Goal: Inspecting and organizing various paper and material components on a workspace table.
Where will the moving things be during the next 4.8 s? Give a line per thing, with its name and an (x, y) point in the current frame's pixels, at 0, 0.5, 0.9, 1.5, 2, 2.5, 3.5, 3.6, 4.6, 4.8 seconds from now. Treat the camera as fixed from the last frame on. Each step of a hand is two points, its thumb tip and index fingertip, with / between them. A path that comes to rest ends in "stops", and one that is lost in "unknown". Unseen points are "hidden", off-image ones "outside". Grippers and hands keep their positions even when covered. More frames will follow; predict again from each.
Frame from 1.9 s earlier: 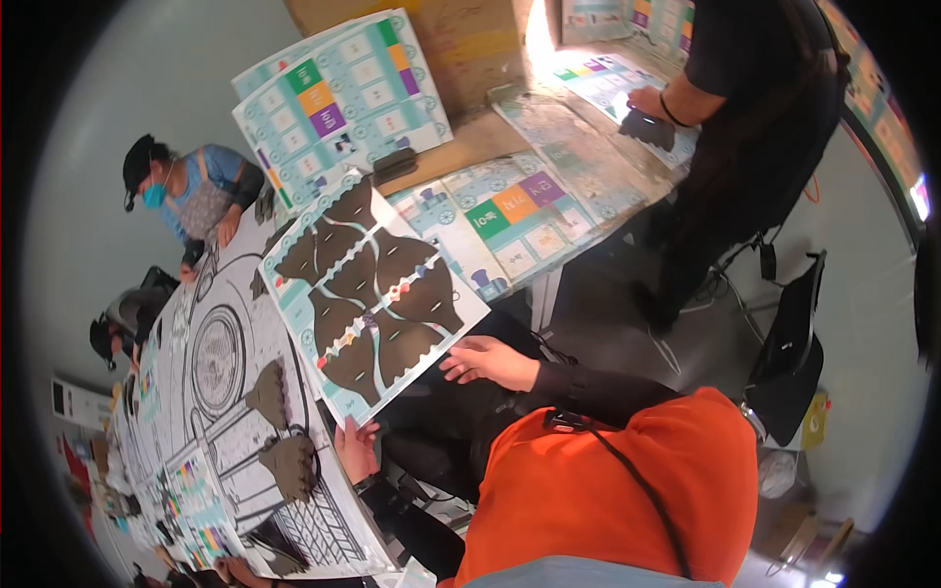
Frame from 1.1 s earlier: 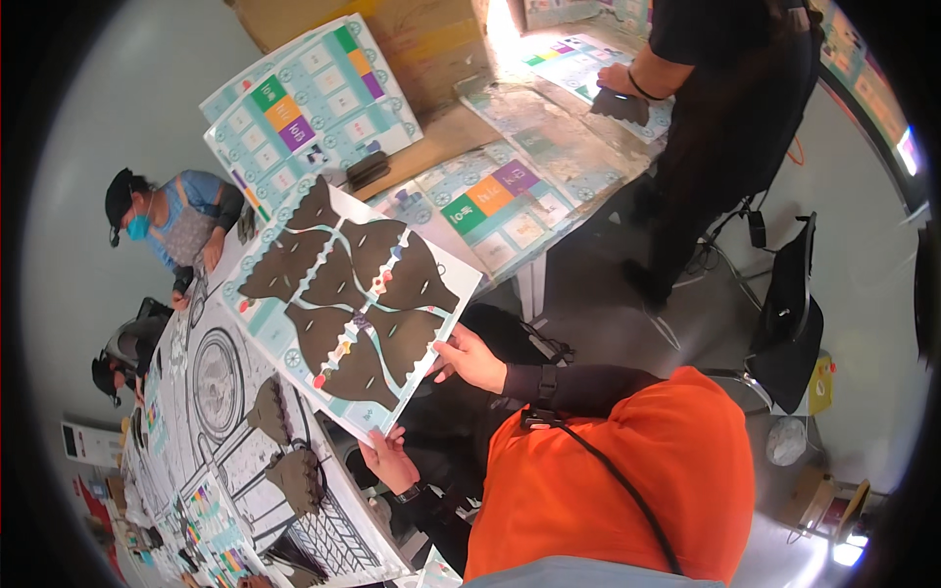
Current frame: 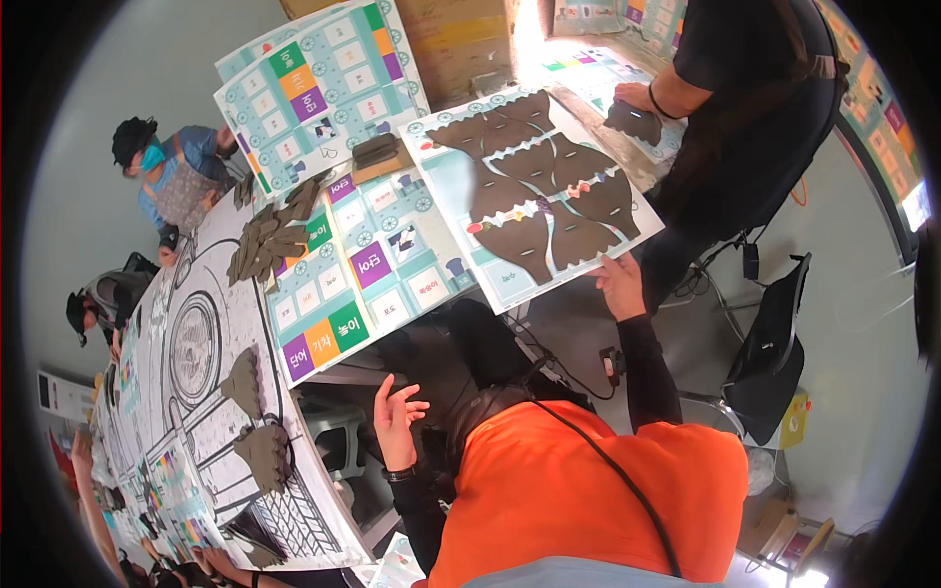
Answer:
teal word-train printed sheet: (321, 96) (321, 96) (321, 96) (321, 96) (321, 96) (321, 96) (321, 96) (321, 96) (321, 96) (276, 153)
left hand: (398, 396)/(393, 377) (373, 419)/(372, 404) (356, 429)/(355, 417) (301, 467)/(296, 458) (278, 457)/(266, 453) (285, 446)/(277, 436) (494, 444)/(477, 407) (501, 415)/(487, 383) (401, 430)/(378, 395) (368, 463)/(352, 442)
right hand: (605, 258)/(604, 238) (616, 249)/(611, 237) (616, 263)/(597, 262) (482, 363)/(493, 311) (484, 361)/(496, 310) (300, 437)/(292, 419) (239, 418)/(199, 406) (275, 420)/(229, 404) (283, 25)/(279, 23) (306, 52)/(305, 47)

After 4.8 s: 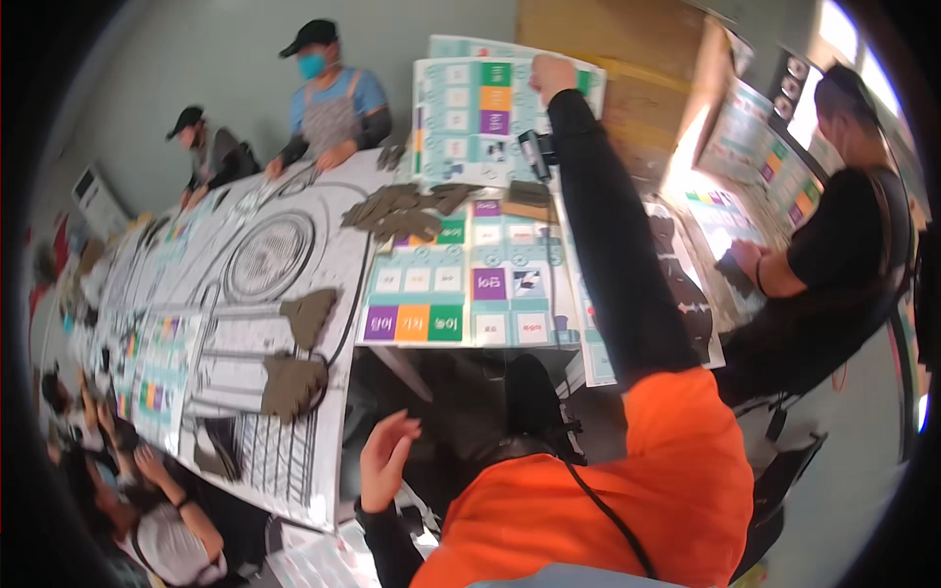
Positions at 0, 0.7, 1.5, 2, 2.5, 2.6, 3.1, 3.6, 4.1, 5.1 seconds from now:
teal word-train printed sheet: (497, 121) (560, 96) (554, 97) (539, 18) (490, 205) (490, 232) (486, 279) stops
left hand: (429, 429)/(428, 403) (410, 421)/(409, 408) (424, 416)/(425, 404) (436, 417)/(439, 400) (399, 387)/(417, 364) (388, 381)/(411, 361) (407, 369)/(408, 363) (352, 297)/(336, 286) (466, 329)/(461, 306) (360, 291)/(340, 284)
right hand: (583, 61)/(584, 56) (626, 114)/(642, 111) (631, 106)/(640, 108) (643, 40)/(651, 47) (545, 326)/(535, 314) (541, 342)/(530, 333) (543, 380)/(535, 377) (573, 427)/(570, 415) (693, 393)/(687, 383) (564, 420)/(583, 378)

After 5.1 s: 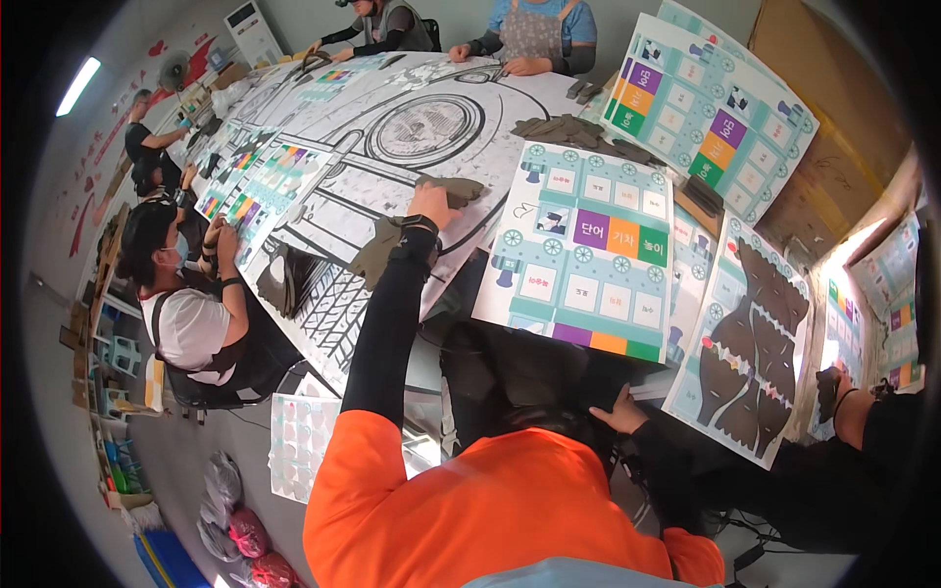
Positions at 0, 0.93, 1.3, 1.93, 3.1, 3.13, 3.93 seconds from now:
brown fan-shaped cutout: (453, 191) (454, 190) (460, 189) (444, 191) (627, 301) (625, 304) (638, 309)
left hand: (455, 212)/(438, 198) (459, 205)/(443, 190) (462, 202)/(454, 180) (463, 188)/(453, 192) (608, 262)/(607, 256) (616, 275)/(617, 269) (547, 205)/(530, 177)

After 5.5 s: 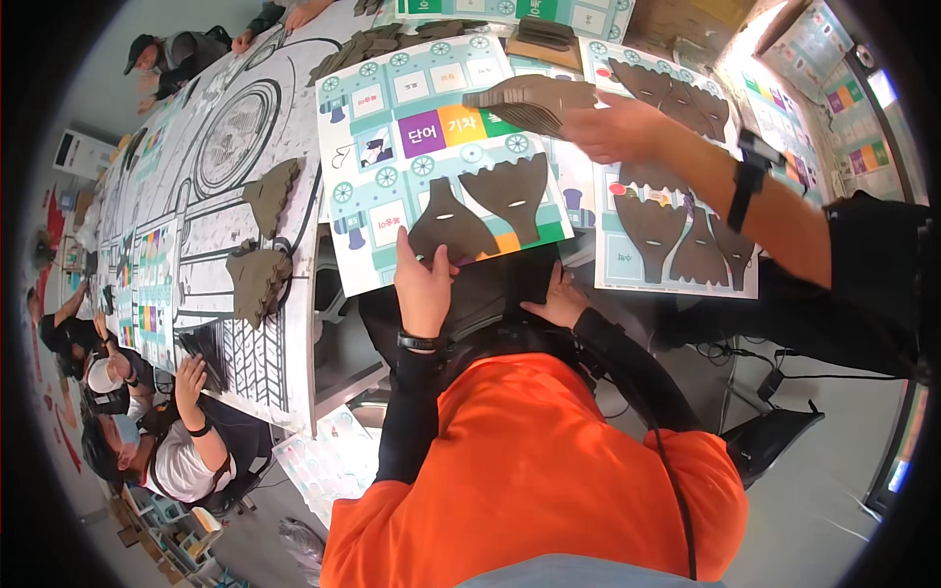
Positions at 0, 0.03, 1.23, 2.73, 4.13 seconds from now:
left hand: (444, 250)/(407, 228) (444, 250)/(406, 228) (401, 306)/(401, 283) (435, 309)/(453, 284) (348, 265)/(352, 242)
right hand: (523, 308)/(563, 260) (523, 308)/(562, 260) (519, 163)/(514, 116) (556, 188)/(546, 158) (545, 314)/(554, 309)

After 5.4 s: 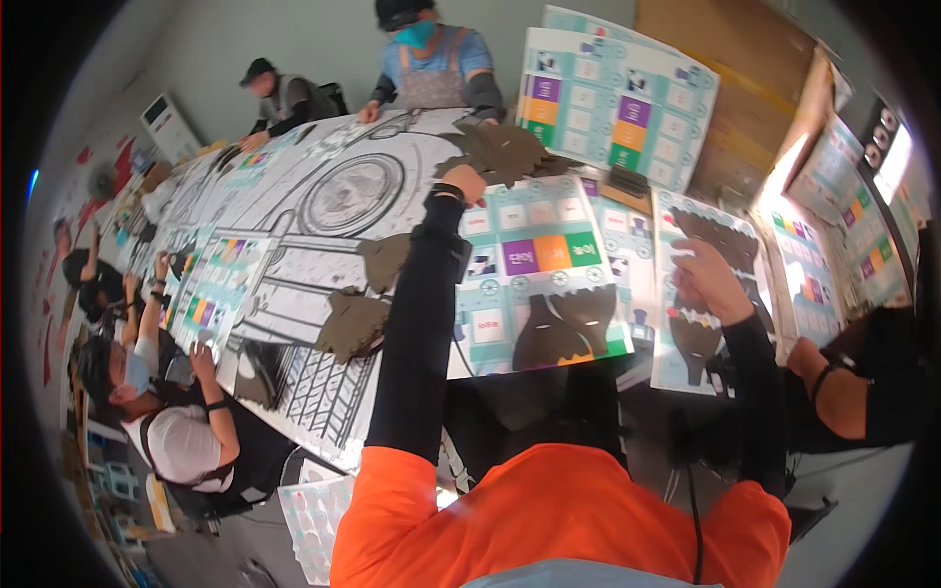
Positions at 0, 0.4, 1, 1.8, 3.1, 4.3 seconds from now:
stack of narrow brown pieces: (628, 182) (628, 182) (630, 185) (633, 188) (640, 187) (503, 385)
left hand: (483, 192)/(484, 185) (323, 180)/(296, 173) (527, 411)/(529, 412) (523, 379)/(525, 374) (534, 405)/(540, 391) (523, 393)/(534, 363)
right hand: (679, 260)/(674, 249) (687, 269)/(677, 260) (652, 184)/(649, 197) (650, 199)/(660, 185) (648, 192)/(651, 189) (530, 408)/(518, 402)

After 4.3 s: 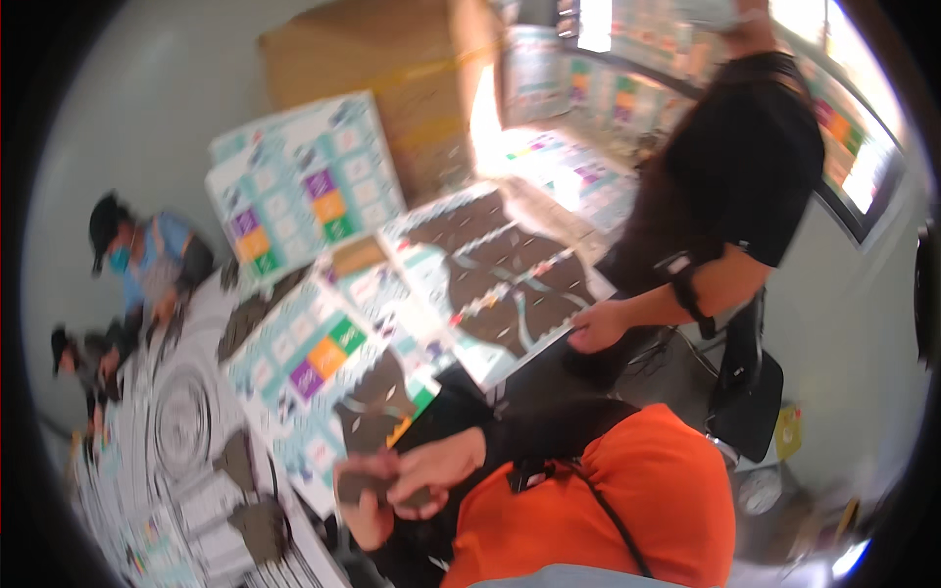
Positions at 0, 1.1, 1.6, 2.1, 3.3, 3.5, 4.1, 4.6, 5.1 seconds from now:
stack of narrow brown pieces: (379, 490) (409, 459) (445, 335) (446, 332) (436, 392) (431, 405) (420, 413) (423, 430) (419, 417)
left hand: (366, 498)/(364, 464) (421, 466)/(394, 447) (449, 347)/(432, 335) (451, 348)/(436, 325) (441, 406)/(419, 391) (434, 414)/(415, 399) (421, 429)/(400, 410) (429, 446)/(413, 427) (428, 427)/(402, 416)
right hand: (394, 498)/(386, 499) (434, 459)/(408, 441) (451, 335)/(442, 322) (447, 319)/(435, 312) (455, 403)/(445, 376) (447, 416)/(438, 395) (435, 429)/(425, 400) (449, 441)/(430, 421) (435, 426)/(421, 398)

